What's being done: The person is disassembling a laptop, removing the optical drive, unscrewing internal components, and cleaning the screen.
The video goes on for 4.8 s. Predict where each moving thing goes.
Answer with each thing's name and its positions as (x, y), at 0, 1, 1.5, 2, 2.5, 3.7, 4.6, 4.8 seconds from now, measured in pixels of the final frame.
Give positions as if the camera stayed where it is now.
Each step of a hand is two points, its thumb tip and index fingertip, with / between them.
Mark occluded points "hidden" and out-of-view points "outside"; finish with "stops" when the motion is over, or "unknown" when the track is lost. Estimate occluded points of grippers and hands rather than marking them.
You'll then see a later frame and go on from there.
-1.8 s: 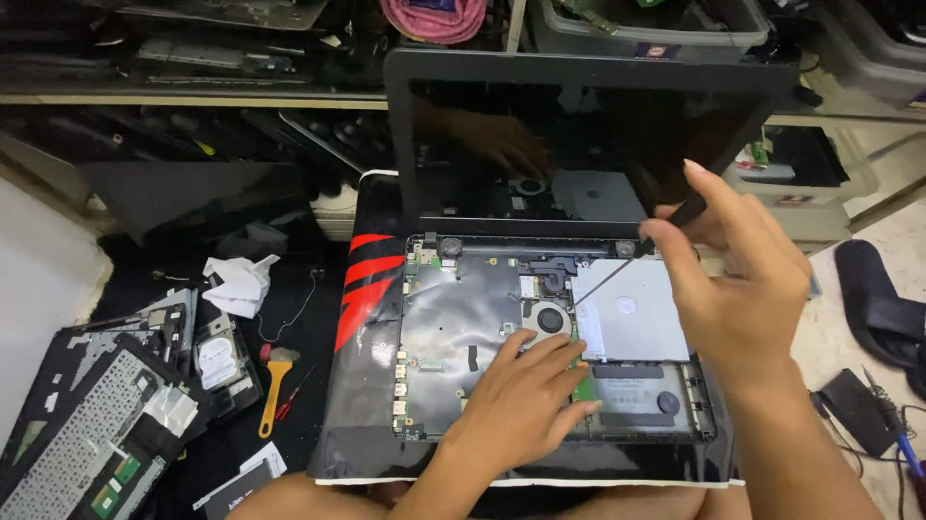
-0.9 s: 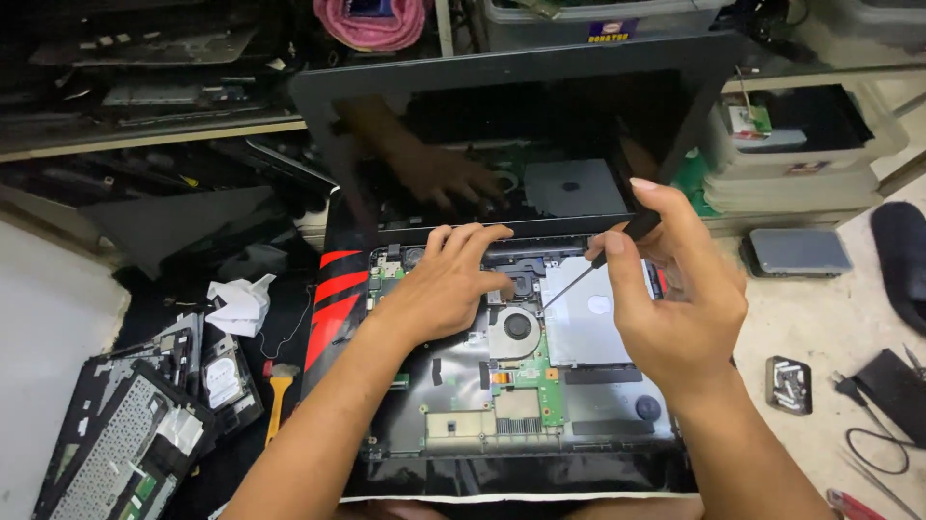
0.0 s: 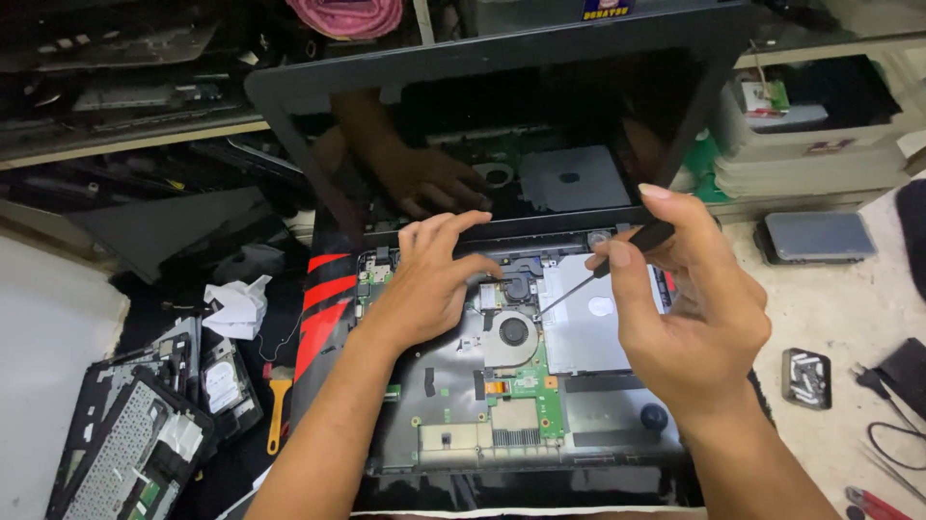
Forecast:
black-handled screwdriver: (605, 269) (605, 266) (596, 259) (564, 264) (555, 275) (531, 277) (534, 270) (525, 271)
left hand: (449, 279)/(497, 279) (457, 272)/(492, 283) (459, 268)/(491, 283) (415, 255)/(452, 254) (318, 316)/(344, 321) (322, 327)/(348, 329) (332, 328)/(358, 329) (336, 329)/(361, 331)
right hand: (625, 240)/(650, 196) (625, 240)/(652, 204) (613, 249)/(627, 183) (553, 235)/(576, 179) (561, 243)/(579, 167) (525, 240)/(544, 162) (556, 248)/(548, 169) (533, 246)/(533, 180)

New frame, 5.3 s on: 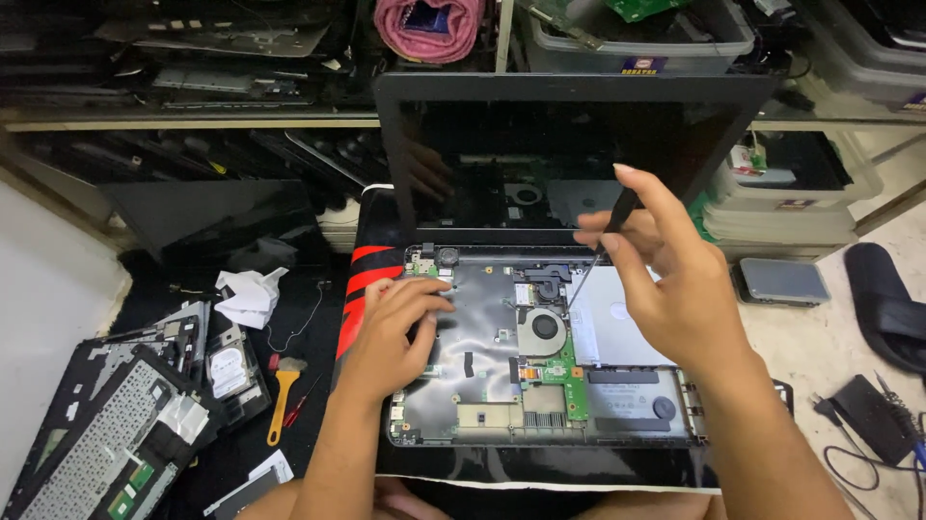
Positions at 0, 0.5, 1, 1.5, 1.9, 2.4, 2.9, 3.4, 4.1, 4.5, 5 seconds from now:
black-handled screwdriver: (602, 248) (607, 260) (608, 244) (579, 255) (592, 256) (588, 250) (596, 254) (566, 259) (596, 242) (597, 241) (590, 255)
left hand: (429, 315)/(450, 314) (435, 316)/(454, 316) (598, 303)/(583, 273) (596, 283)/(591, 285) (596, 284)/(608, 271) (596, 281)/(590, 280) (591, 284)/(596, 283) (597, 290)/(596, 283) (595, 288)/(598, 267) (589, 285)/(590, 282) (585, 296)/(586, 285)
right hand: (612, 243)/(621, 176) (600, 238)/(637, 187) (602, 244)/(657, 162) (575, 307)/(563, 301) (574, 305)/(569, 301) (569, 307)/(564, 307) (564, 306)/(567, 308) (570, 309)/(566, 311) (576, 305)/(571, 297) (569, 307)/(565, 298) (574, 309)/(573, 306)

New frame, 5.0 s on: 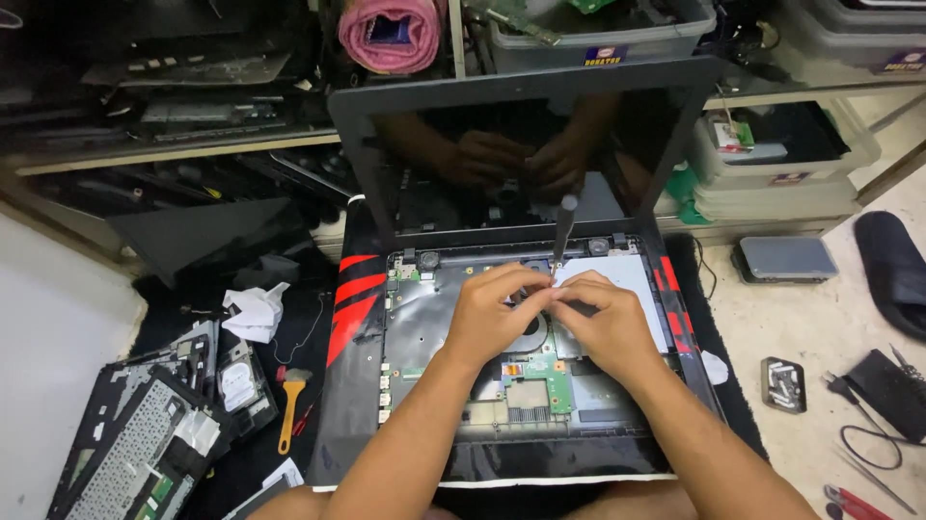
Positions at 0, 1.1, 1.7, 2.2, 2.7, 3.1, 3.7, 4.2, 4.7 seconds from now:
right hand: (551, 304)/(550, 300) (552, 306)/(544, 302) (547, 310)/(543, 302) (552, 309)/(545, 303) (555, 308)/(545, 303) (553, 308)/(545, 303) (553, 306)/(544, 301) (547, 312)/(543, 293) (568, 233)/(562, 175)

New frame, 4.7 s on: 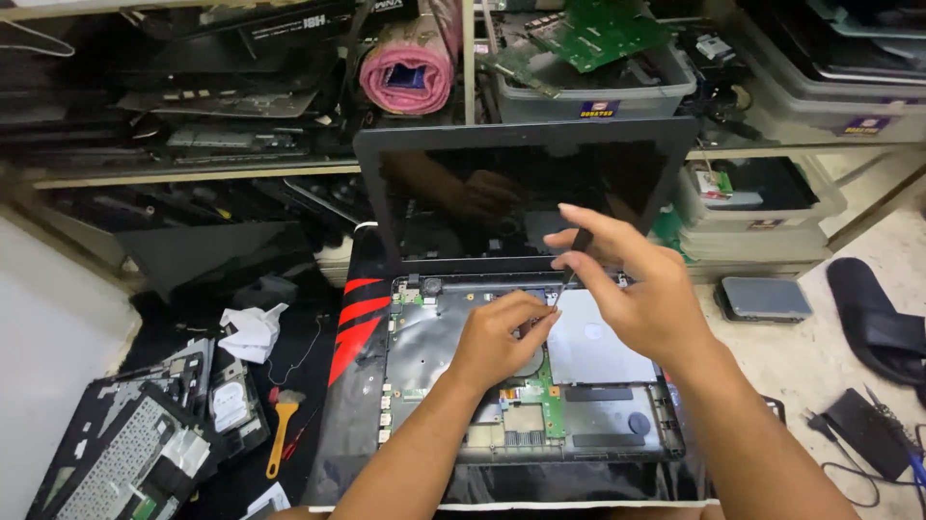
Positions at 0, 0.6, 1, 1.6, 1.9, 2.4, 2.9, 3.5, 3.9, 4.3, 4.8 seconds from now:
black-handled screwdriver: (570, 267) (563, 270) (559, 279) (639, 328) (624, 338) (618, 343) (621, 347) (603, 390) (603, 390) (603, 390) hidden
crumpled white tissue: (703, 399) (703, 399) (703, 399) (703, 399) (703, 399) (709, 394) (705, 382) (712, 236) (598, 177) (554, 162) (367, 146)
left hand: (553, 317)/(555, 314) (551, 315)/(549, 314) (551, 316)/(549, 317) (561, 329)/(553, 334) (562, 337)/(556, 343) (566, 342)/(565, 343) (567, 347)/(563, 347) (483, 259)/(489, 258) (344, 227)/(375, 207) (353, 224)/(388, 204) (356, 222)/(387, 200)
right hand: (568, 260)/(564, 209) (566, 265)/(560, 216) (566, 268)/(560, 222) (799, 312)/(750, 303) (711, 383)/(713, 381) (691, 395)/(701, 397) (686, 404)/(691, 402) (702, 256)/(708, 237) (652, 188)/(683, 156) (629, 162)/(634, 153) (408, 158)/(403, 167)

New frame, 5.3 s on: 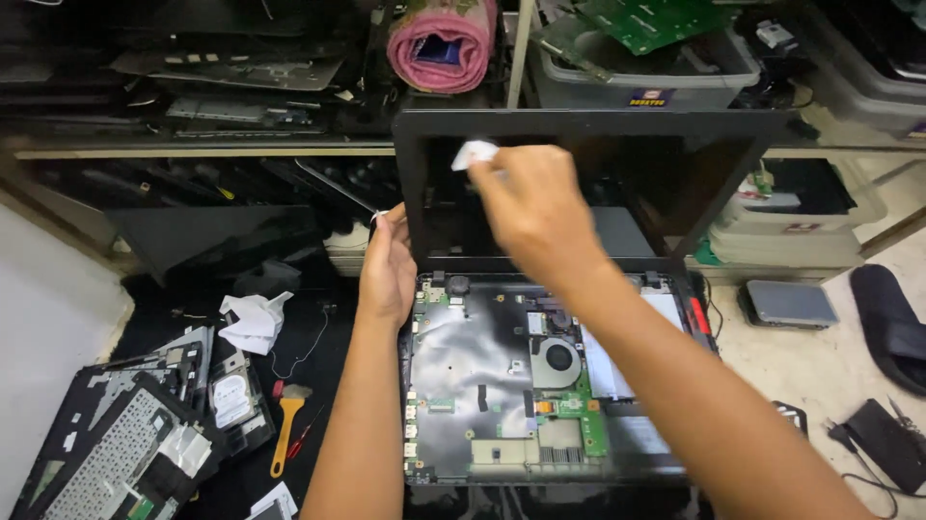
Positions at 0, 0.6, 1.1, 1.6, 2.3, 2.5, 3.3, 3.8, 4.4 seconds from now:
crumpled white tissue: (475, 155) (710, 162) (413, 157) (563, 177) (662, 185) (551, 182) (569, 211) (698, 213) (464, 216)
right hand: (482, 172)/(474, 168) (697, 174)/(700, 165) (427, 179)/(414, 180) (567, 195)/(560, 201) (649, 199)/(647, 200) (551, 199)/(545, 210) (573, 231)/(565, 227) (691, 225)/(687, 221) (485, 230)/(481, 231)

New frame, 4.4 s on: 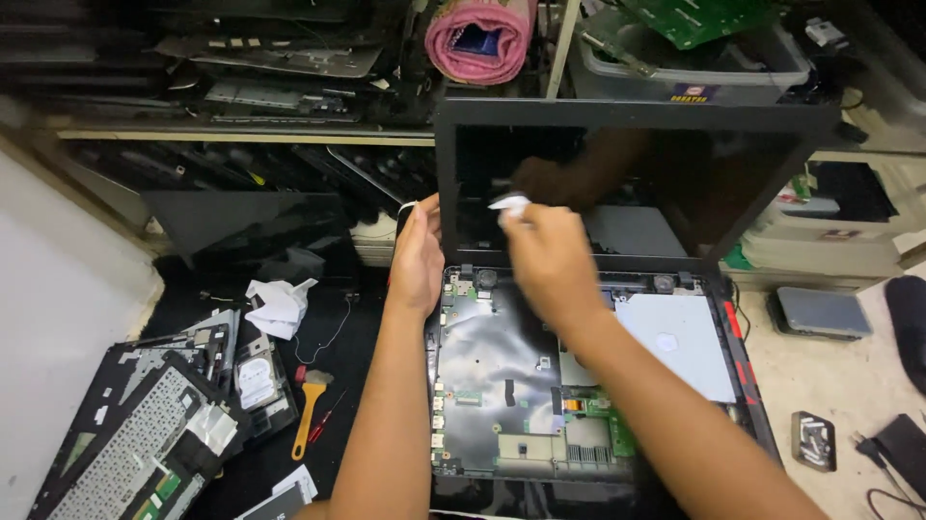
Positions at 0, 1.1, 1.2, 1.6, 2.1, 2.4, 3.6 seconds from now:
crumpled white tissue: (509, 207) (717, 235) (705, 238) (613, 242) (452, 240) (458, 237) (822, 356)
right hand: (521, 222)/(516, 224) (719, 243)/(728, 258) (709, 247)/(712, 259) (622, 259)/(622, 260) (453, 257)/(459, 258) (464, 249)/(472, 261) (825, 356)/(840, 352)

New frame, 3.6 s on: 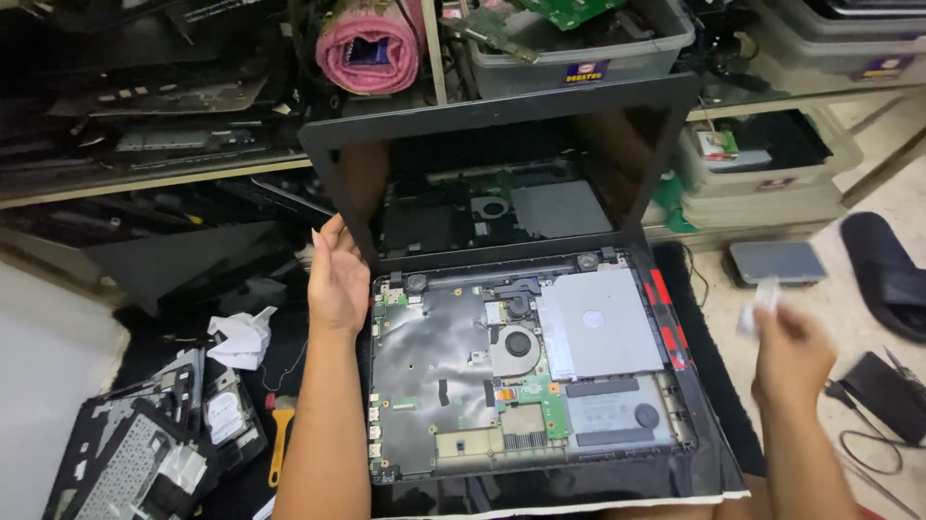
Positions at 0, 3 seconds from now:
left hand: (315, 235)/(353, 207) outside
right hand: (759, 307)/(775, 301) outside

